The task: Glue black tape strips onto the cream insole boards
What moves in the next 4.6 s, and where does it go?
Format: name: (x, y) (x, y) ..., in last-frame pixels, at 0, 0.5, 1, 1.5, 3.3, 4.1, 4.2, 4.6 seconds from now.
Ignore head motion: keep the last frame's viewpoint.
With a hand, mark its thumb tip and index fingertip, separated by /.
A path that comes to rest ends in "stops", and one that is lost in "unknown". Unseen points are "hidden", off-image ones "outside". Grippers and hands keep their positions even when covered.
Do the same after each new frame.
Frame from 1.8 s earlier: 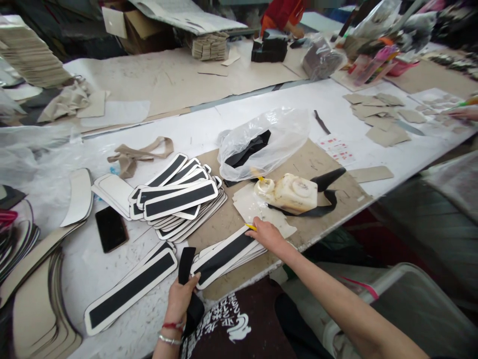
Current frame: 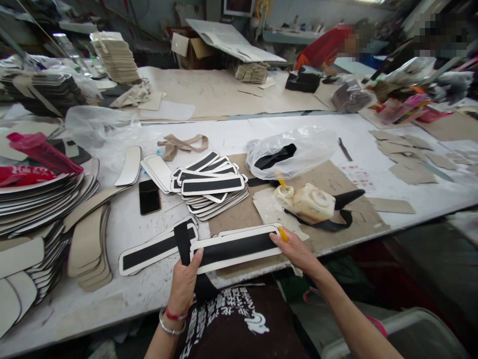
yellow glue brush: (285, 236) (288, 235) (293, 237) (289, 237) (278, 235) (265, 179) (271, 183) (311, 179)
bunch of black tape strips: (184, 249) (182, 249) (185, 251) (187, 256) (181, 252) (175, 218) (176, 218) (189, 226)
cream insole board with black strip: (237, 248) (236, 250) (241, 251) (242, 253) (231, 250) (209, 187) stops
left hand: (203, 249)/(202, 246) (205, 250)/(203, 248) (202, 252)/(203, 245) (210, 261)/(204, 253) (200, 255)/(199, 248) (172, 198)/(175, 202) (172, 202)/(175, 206) unknown
right hand: (271, 234)/(274, 239) (276, 234)/(278, 240) (277, 237)/(283, 242) (275, 237)/(279, 243) (266, 232)/(267, 238) (261, 175)/(260, 182) (266, 177)/(263, 184) (305, 175)/(302, 179)

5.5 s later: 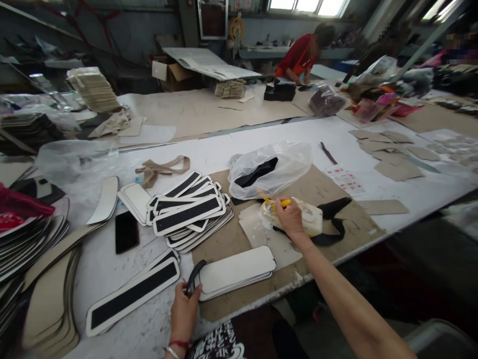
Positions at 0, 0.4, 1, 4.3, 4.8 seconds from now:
yellow glue brush: (282, 203) (279, 243) (230, 282) hidden hidden
right hand: (280, 200)/(279, 203) (275, 236)/(277, 238) (225, 279)/(227, 278) unknown

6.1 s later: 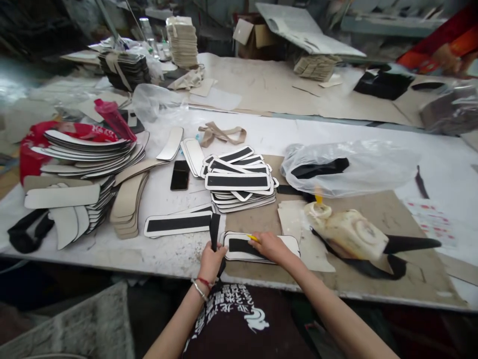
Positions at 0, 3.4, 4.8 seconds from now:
black tape strip: (248, 247) hidden (260, 250)

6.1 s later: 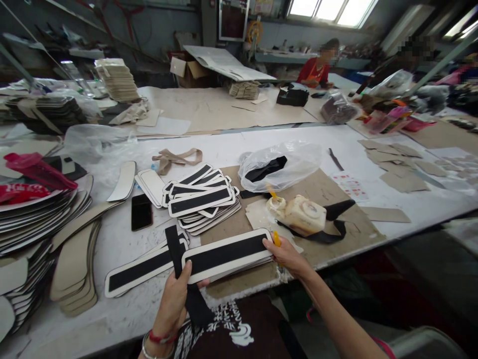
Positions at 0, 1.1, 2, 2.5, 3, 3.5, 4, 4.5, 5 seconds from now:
yellow glue brush: (277, 242) (244, 207) (287, 215) (291, 193) (285, 192) (298, 205) (237, 260) (248, 257) (275, 250)
bunch of black tape strips: (176, 255) (155, 236) (161, 270) (201, 255) stops
cream insole board: (227, 255) (205, 216) (199, 203) stops
black tape strip: (227, 255) (205, 216) (199, 203) stops
left hand: (195, 261)/(195, 258) (172, 225)/(173, 226) (175, 269)/(177, 285) (209, 262)/(201, 265) (207, 263)/(203, 268) (206, 265)/(204, 270) stops
right hand: (263, 240)/(265, 245) (233, 196)/(239, 204) (285, 201)/(278, 210) (284, 190)/(284, 194) (279, 191)/(279, 196) (292, 199)/(292, 205) (233, 256)/(235, 257) (242, 255)/(243, 257) (270, 247)/(268, 246)

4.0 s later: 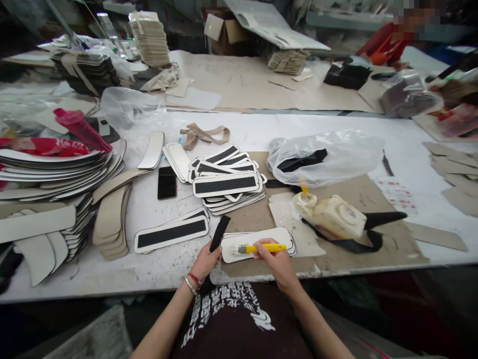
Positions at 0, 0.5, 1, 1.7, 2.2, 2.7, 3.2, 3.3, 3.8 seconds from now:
yellow glue brush: (261, 248) (272, 248) (304, 248) (285, 257) (256, 260) (278, 261) (268, 237) (256, 232) (261, 232)
bunch of black tape strips: (219, 234) (220, 235) (220, 234) (221, 236) (222, 237) (224, 238) (213, 231) (221, 233) (234, 242)
left hand: (224, 247)/(221, 250) (222, 246)/(220, 250) (224, 246)/(221, 250) (226, 247)/(222, 250) (225, 247)/(222, 251) (225, 247)/(222, 250) (223, 238)/(226, 245) (230, 240)/(234, 248) (244, 242)/(244, 247)
right hand: (258, 243)/(258, 245) (266, 244)/(265, 246) (298, 244)/(296, 242) (278, 253)/(274, 249) (251, 257)/(249, 257) (272, 257)/(269, 254) (260, 234)/(257, 242) (247, 232)/(245, 235) (247, 231)/(250, 237)

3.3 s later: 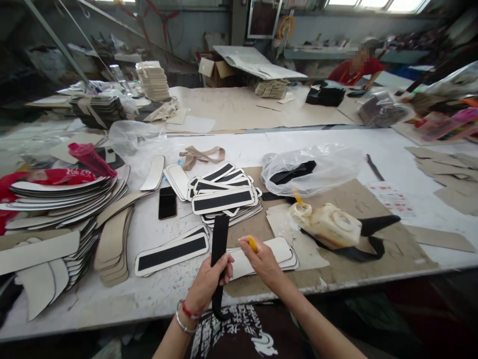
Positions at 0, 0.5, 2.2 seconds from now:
yellow glue brush: (252, 244) (256, 243) (238, 256)
bunch of black tape strips: (219, 247) (231, 256) (212, 262)
black tape strip: hidden (236, 238) (251, 268)
left hand: (228, 253)/(233, 262) (241, 254)/(243, 260) (221, 267)/(221, 270)
right hand: (243, 244)/(242, 248) (242, 243)/(247, 250) (239, 262)/(242, 262)

